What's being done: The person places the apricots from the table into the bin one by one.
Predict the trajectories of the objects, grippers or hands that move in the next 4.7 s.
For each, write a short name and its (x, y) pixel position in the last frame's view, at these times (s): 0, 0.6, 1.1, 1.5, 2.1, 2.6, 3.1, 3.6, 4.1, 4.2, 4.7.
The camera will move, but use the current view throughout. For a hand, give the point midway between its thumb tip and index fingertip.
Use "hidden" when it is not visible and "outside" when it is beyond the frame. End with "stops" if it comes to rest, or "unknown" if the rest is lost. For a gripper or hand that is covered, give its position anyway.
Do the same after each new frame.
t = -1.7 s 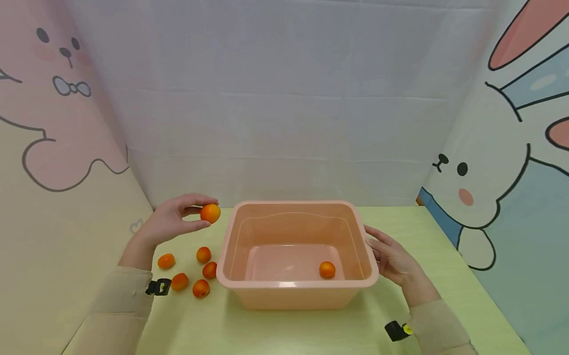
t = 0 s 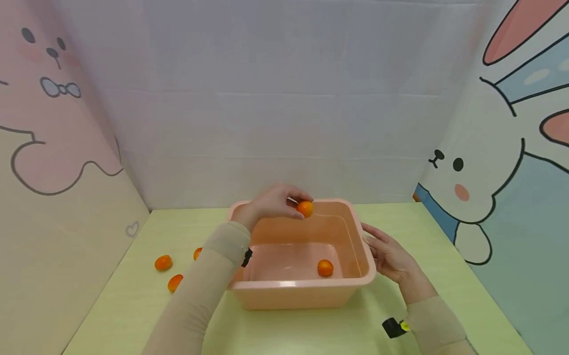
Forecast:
orange apricot: (305, 209) (309, 230) (307, 235) (306, 237) (303, 256) stops
left hand: (307, 210) (311, 232) (308, 238) (306, 241) (310, 233) (310, 207) (282, 189) (232, 181) (198, 192) (191, 194) (168, 213)

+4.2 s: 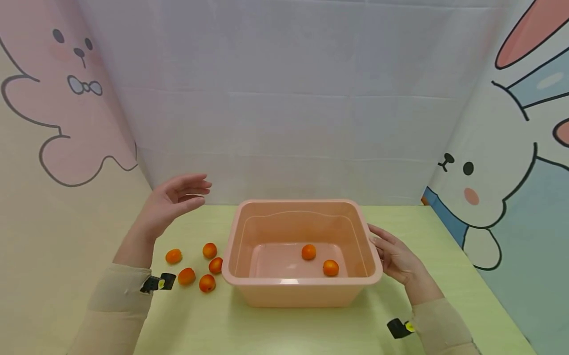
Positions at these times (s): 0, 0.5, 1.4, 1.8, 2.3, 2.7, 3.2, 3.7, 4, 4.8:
orange apricot: (173, 256) (173, 256) (173, 256) (173, 256) (173, 256) (174, 254) (174, 255) (168, 253) (166, 247) (183, 224)
left hand: (204, 189) (181, 207) (176, 232) (177, 241) (175, 248) (176, 252) (176, 254) (171, 253) (169, 246) (186, 223)

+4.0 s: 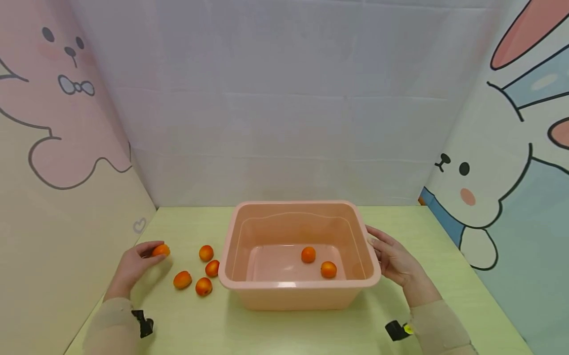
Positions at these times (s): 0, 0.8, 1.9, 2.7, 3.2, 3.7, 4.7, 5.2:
orange apricot: (161, 250) (179, 228) (221, 206) (263, 181) (301, 194) (312, 211) (315, 238) (307, 254)
left hand: (164, 250) (181, 226) (222, 205) (266, 184) (304, 194) (315, 213) (316, 239) (319, 229)

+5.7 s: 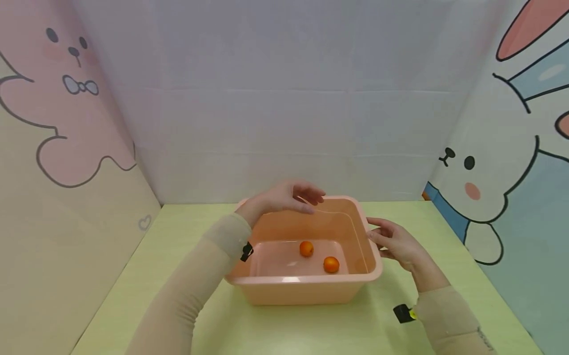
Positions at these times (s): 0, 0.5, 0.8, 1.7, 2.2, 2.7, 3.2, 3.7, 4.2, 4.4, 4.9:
left hand: (317, 205) (301, 192) (285, 187) (211, 196) (190, 220) (183, 242) (186, 254) (188, 263) (190, 269) (189, 270) (188, 273)

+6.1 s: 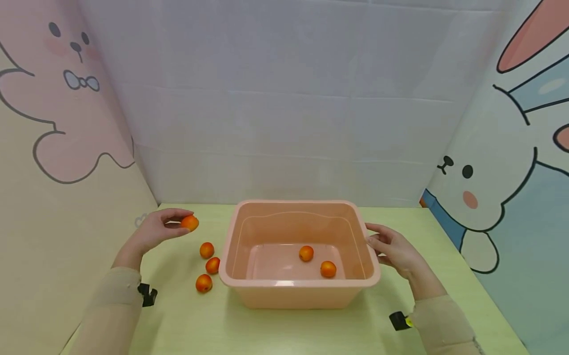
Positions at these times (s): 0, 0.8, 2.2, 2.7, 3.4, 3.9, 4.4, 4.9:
orange apricot: (189, 223) (249, 187) (321, 221) (325, 226) (320, 255) stops
left hand: (189, 223) (248, 186) (322, 221) (326, 228) (329, 219) (321, 194) (285, 177) (240, 171)

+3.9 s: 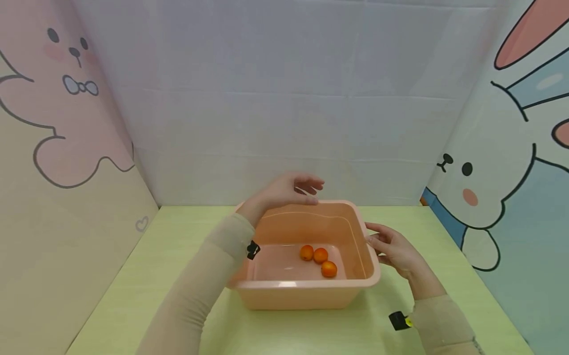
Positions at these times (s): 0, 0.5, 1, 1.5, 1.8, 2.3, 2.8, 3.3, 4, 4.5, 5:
orange apricot: (207, 252) (207, 252) (207, 252) (207, 252) (207, 252) (207, 252) (207, 252) (207, 252) (206, 251) (203, 246) (203, 228)
left hand: (320, 193) (283, 177) (239, 173) (210, 195) (203, 212) (203, 232) (206, 239) (208, 246) (208, 251) (205, 245) (204, 226)

